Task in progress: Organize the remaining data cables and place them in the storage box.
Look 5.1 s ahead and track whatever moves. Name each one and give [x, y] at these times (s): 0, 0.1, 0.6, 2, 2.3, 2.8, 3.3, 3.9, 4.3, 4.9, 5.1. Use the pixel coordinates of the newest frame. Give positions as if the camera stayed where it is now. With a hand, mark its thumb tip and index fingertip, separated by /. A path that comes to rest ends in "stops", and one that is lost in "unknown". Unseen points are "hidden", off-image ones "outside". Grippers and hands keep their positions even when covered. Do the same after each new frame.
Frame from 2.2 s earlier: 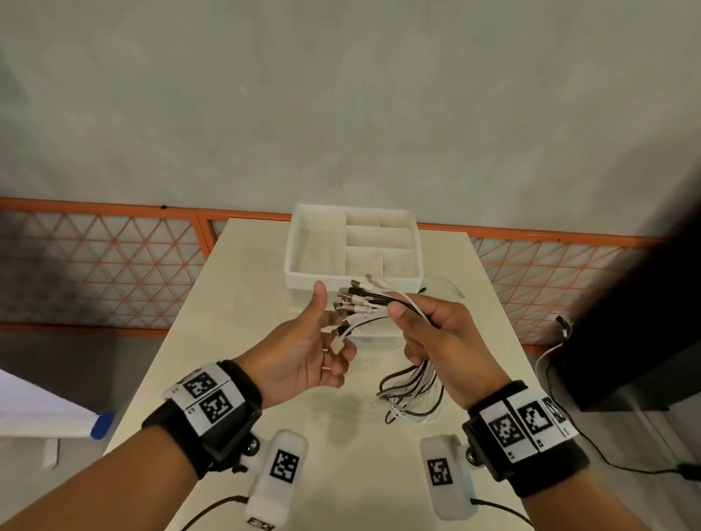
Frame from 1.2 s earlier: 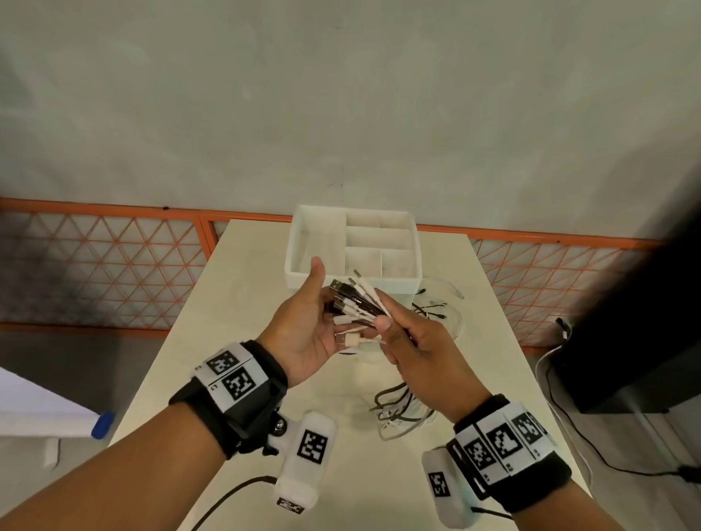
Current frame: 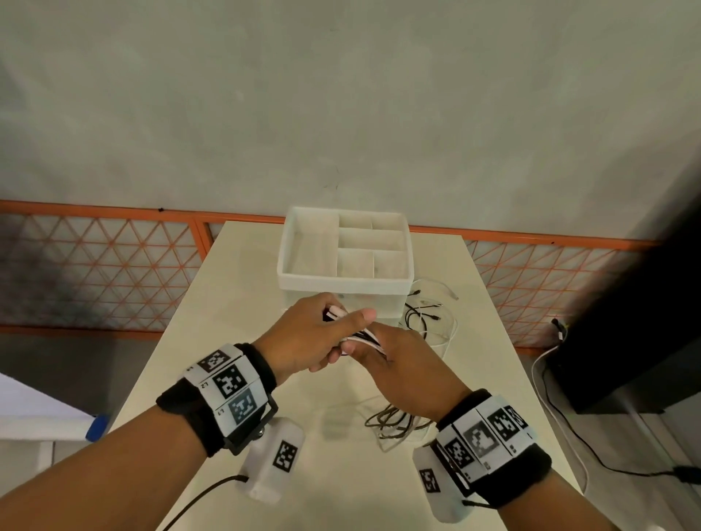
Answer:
bundle of black and white data cables: [370, 342] [369, 340] [373, 330] [345, 319] [349, 316] [315, 291] [309, 279] [342, 307] [345, 311] [318, 305] [319, 308]
left hand: [374, 308]/[349, 325] [360, 293]/[335, 299] [375, 277]/[373, 332] [370, 306]/[360, 326] [372, 295]/[364, 329] [347, 248]/[346, 283] [342, 238]/[335, 277] [342, 322]/[343, 329] [374, 274]/[367, 318] [347, 286]/[348, 299] [344, 291]/[347, 296]
right hand: [342, 338]/[347, 348] [345, 339]/[358, 351] [341, 336]/[347, 319] [360, 294]/[348, 241] [363, 272]/[349, 255] [343, 359]/[357, 374] [329, 370]/[355, 383] [388, 305]/[408, 322] [378, 285]/[360, 278] [335, 350]/[318, 312] [309, 360]/[339, 328]

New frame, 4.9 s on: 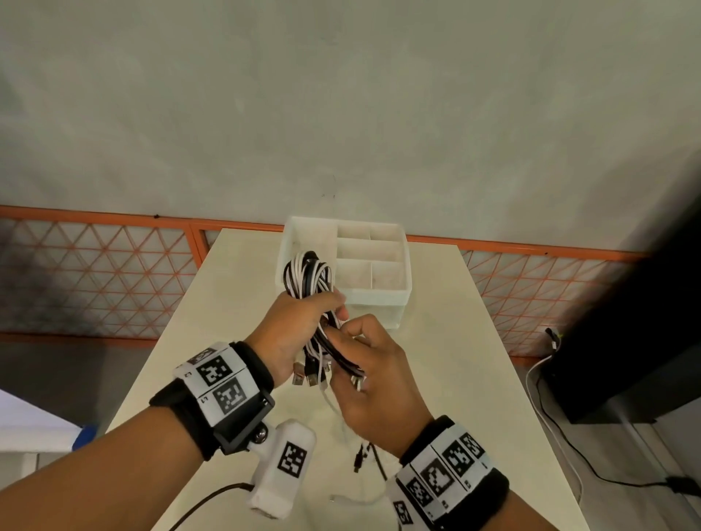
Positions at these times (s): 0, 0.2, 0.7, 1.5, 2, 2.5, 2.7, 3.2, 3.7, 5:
bundle of black and white data cables: [318, 317] [319, 320] [318, 320] [316, 292] [317, 293] [333, 352] [349, 367] [344, 326] [328, 318] [346, 342]
left hand: [347, 298]/[347, 311] [344, 303]/[347, 308] [343, 315]/[345, 307] [341, 265]/[346, 284] [342, 263]/[350, 285] [360, 340]/[353, 354] [384, 377]/[367, 376] [361, 315]/[363, 329] [379, 288]/[381, 304] [375, 351]/[379, 347]
right hand: [334, 363]/[318, 324] [308, 373]/[339, 341] [330, 364]/[339, 357] [341, 366]/[353, 327] [313, 370]/[322, 343] [375, 335]/[402, 369] [393, 333]/[404, 349] [372, 312]/[374, 318] [346, 334]/[337, 298] [372, 349]/[369, 367]

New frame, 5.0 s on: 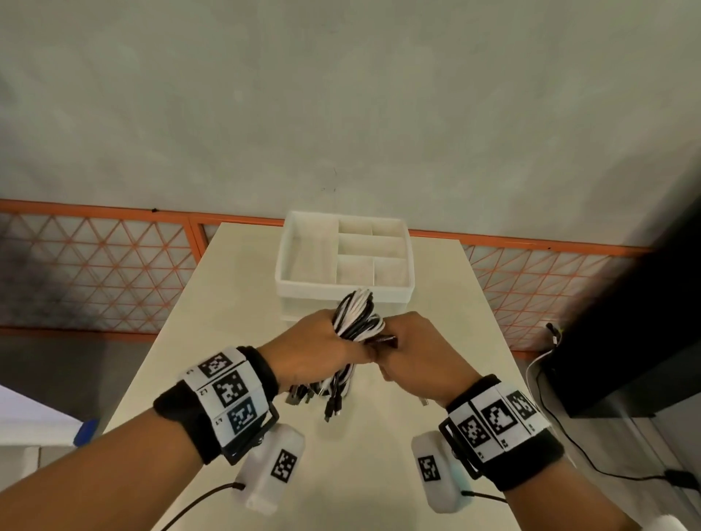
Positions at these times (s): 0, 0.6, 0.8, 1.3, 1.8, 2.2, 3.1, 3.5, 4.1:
bundle of black and white data cables: [348, 342] [334, 325] [338, 320] [338, 314] [334, 312] [339, 313] [346, 327] [334, 342] [362, 360]
left hand: [379, 351]/[382, 347] [371, 303]/[374, 314] [376, 296]/[380, 324] [377, 287]/[375, 328] [364, 287]/[367, 297] [364, 306]/[376, 299] [357, 339]/[359, 322] [338, 347]/[335, 336] [335, 353]/[333, 348]
right hand: [375, 349]/[372, 368] [373, 312]/[362, 316] [361, 306]/[353, 311] [362, 305]/[353, 320] [364, 315]/[347, 310] [313, 359]/[338, 282] [334, 367]/[339, 300] [315, 387]/[332, 313] [356, 393]/[366, 336]

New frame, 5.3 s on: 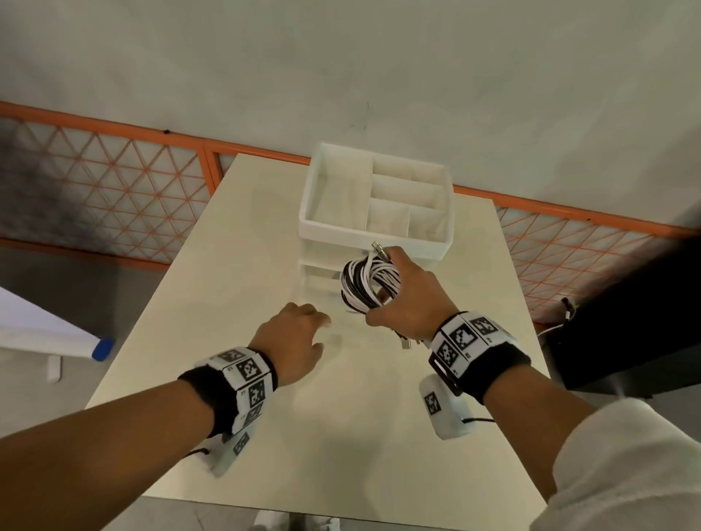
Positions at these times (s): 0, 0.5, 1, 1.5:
bundle of black and white data cables: [370, 285] [344, 308] [358, 312] [356, 308]
left hand: [323, 339]/[330, 319] [327, 323]/[341, 275] [346, 325]/[343, 306] [349, 333]/[351, 305]
right hand: [366, 320]/[375, 260] [350, 338]/[340, 286] [365, 327]/[362, 302] [357, 344]/[358, 323]

